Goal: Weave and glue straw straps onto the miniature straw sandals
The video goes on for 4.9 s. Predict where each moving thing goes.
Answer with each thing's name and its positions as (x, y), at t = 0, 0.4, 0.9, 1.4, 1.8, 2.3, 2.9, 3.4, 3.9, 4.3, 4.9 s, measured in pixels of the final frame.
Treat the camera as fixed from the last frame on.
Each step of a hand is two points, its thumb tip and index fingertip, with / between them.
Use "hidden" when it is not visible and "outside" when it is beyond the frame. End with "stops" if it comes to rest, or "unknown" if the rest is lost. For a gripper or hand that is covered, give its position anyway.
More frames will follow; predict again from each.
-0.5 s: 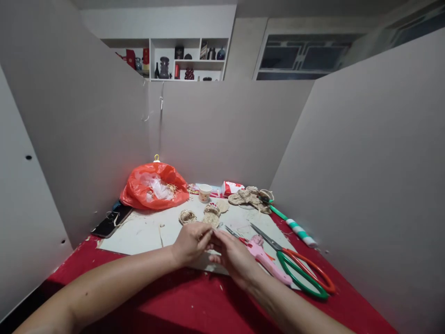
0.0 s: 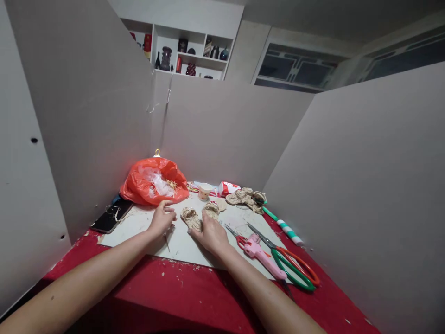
miniature woven straw sandal with pale beads: (192, 220) (197, 216) (185, 214) (184, 216) (180, 214) (181, 217) (183, 220) (183, 219) (182, 217) (183, 218) (178, 210)
left hand: (178, 211)/(174, 206) (186, 217)/(181, 215) (186, 211)/(192, 210) (185, 210)/(193, 213) (179, 207)/(186, 210) (180, 208)/(189, 214) (180, 209)/(193, 218) (179, 208)/(192, 215) (178, 206)/(193, 214) (179, 205)/(194, 216) (174, 198)/(187, 207)
right hand: (192, 229)/(202, 211) (197, 220)/(206, 206) (189, 225)/(198, 206) (208, 211)/(202, 212) (203, 213)/(203, 215) (193, 216)/(192, 222) (193, 217)/(193, 223) (194, 219)/(191, 225) (190, 218)/(190, 227) (187, 218)/(189, 222) (194, 212)/(200, 215)

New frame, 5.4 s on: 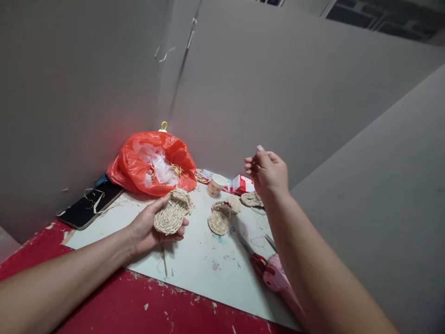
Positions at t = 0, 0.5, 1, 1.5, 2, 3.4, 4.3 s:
miniature woven straw sandal with pale beads: (173, 212) (175, 220) (167, 219) (156, 229) (156, 229) (187, 237) (183, 234)
short straight straw stick: (165, 261) (165, 261) (168, 275) (173, 296) hidden hidden hidden
left hand: (171, 198)/(184, 207) (175, 203)/(188, 213) (179, 210)/(169, 223) (181, 251)/(178, 239) (171, 256)/(152, 282) (193, 220)/(188, 205) (186, 218)/(184, 203)
right hand: (254, 146)/(255, 157) (223, 159)/(223, 159) (210, 208)/(212, 228) (200, 266)/(170, 275) outside/(177, 315) (205, 225)/(195, 215) (204, 223)/(193, 221)

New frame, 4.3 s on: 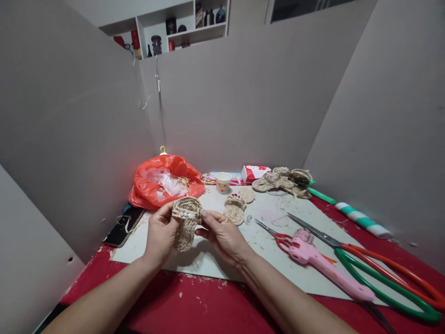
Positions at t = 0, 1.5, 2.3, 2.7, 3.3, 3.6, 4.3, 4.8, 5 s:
miniature woven straw sandal with pale beads: (186, 223) (188, 228) (185, 238) (189, 243) (190, 236) (195, 241) (194, 236) (201, 226) (204, 228)
left hand: (186, 212)/(185, 203) (183, 211)/(187, 208) (188, 211)/(186, 221) (188, 210)/(186, 218) (193, 210)/(190, 207) (196, 209)/(192, 209) (192, 209)/(190, 209) (184, 194)/(183, 194) (195, 210)/(195, 206)
right hand: (201, 212)/(195, 214) (193, 223)/(186, 218) (190, 231)/(189, 225) (194, 230)/(190, 229) (196, 226)/(198, 217) (200, 224)/(198, 224) (200, 219)/(204, 221) (207, 212)/(209, 214) (207, 212)/(208, 214)

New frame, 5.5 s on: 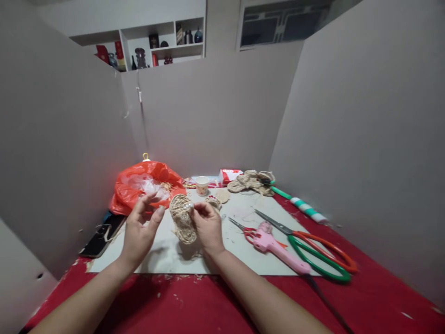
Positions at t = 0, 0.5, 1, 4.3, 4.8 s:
miniature woven straw sandal with pale beads: (183, 218) (171, 212) (167, 209) hidden hidden
braided straw strap: (188, 184) (188, 184) (188, 184) (191, 185) (186, 169)
left hand: (166, 210)/(161, 196) (176, 221)/(176, 227) (173, 219)/(173, 221) unknown
right hand: (189, 208)/(192, 209) (184, 212)/(188, 205) (252, 200)/(256, 206) (187, 185)/(187, 183) (188, 164)/(190, 163)

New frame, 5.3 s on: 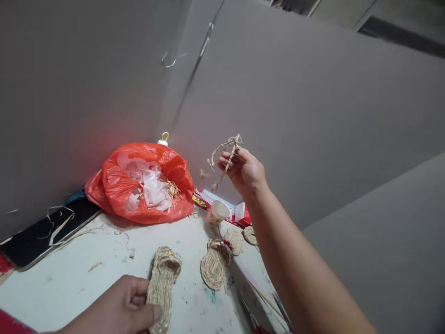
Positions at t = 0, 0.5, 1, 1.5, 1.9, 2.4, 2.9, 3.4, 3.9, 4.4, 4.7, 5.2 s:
braided straw strap: (225, 160) (171, 274) (129, 283) (194, 222) (215, 304) outside outside outside outside outside outside outside
curled flat straw strip: hidden (202, 328) outside stops
long thin straw strands: hidden hidden (224, 311) (241, 288) (262, 302) stops
right hand: (235, 151)/(235, 153) (198, 283)/(202, 280) (281, 329)/(262, 286) (292, 307)/(277, 282) outside/(242, 286) outside outside/(223, 304) outside outside outside outside outside

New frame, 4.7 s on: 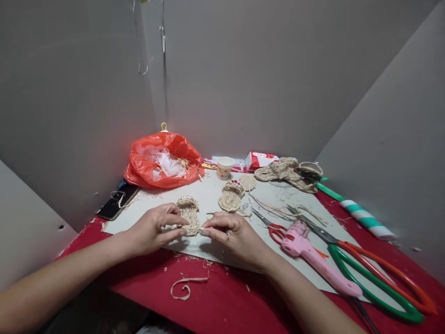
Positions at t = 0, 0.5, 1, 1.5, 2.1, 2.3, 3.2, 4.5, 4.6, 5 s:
left hand: (185, 232)/(194, 225) (179, 216)/(178, 221) (176, 220)/(173, 226) (174, 224)/(175, 226) (175, 227)/(180, 231) (175, 227)/(180, 231) (175, 227)/(179, 230) (180, 217)/(182, 219) (180, 217)/(182, 219) (179, 221)/(183, 222)
right hand: (201, 231)/(200, 236) (199, 229)/(200, 237) (201, 230)/(197, 230) (200, 233)/(197, 232) (202, 230)/(196, 228) (204, 229)/(197, 229) (201, 222)/(202, 221) (200, 226)/(196, 221) stops

